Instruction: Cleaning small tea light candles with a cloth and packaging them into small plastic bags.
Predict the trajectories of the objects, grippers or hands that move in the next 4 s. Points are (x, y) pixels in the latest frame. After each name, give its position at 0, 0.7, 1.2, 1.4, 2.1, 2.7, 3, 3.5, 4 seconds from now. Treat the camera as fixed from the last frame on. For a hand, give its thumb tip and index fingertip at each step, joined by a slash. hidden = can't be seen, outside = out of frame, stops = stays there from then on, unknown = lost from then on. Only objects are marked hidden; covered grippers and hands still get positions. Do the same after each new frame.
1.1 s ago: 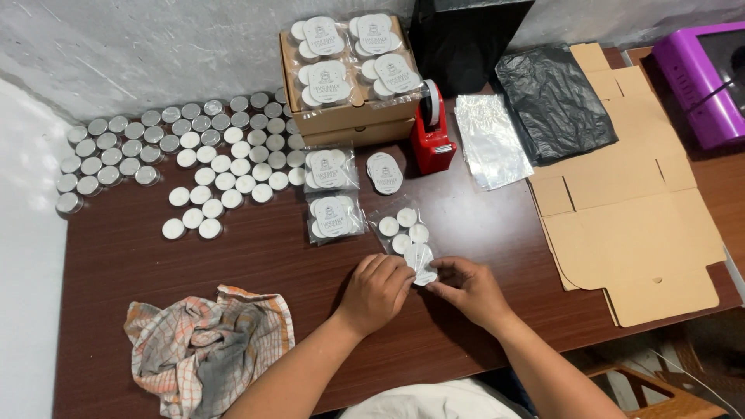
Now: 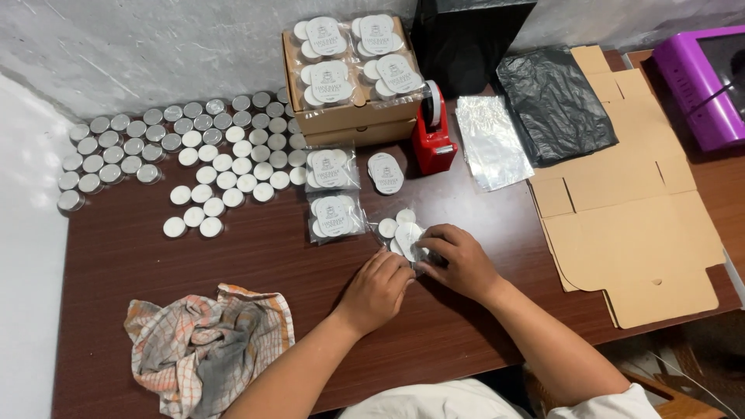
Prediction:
clear plastic bag of four tea lights: (403, 237) (403, 238) (404, 237) (407, 238) (407, 237) (414, 271) stops
left hand: (412, 279)/(409, 277) (413, 281)/(408, 281) (413, 282)/(408, 279) (409, 295)/(406, 271) (398, 267)/(400, 268) (385, 263)/(389, 260) (384, 253)/(388, 253) (397, 260)/(391, 244) (391, 260)/(392, 252)
right hand: (420, 261)/(418, 243) (430, 254)/(422, 230) (433, 261)/(424, 237) (439, 266)/(430, 247) (441, 251)/(433, 246) (439, 254)/(442, 236) (431, 254)/(429, 249) (426, 262)/(425, 253) (431, 256)/(430, 249)

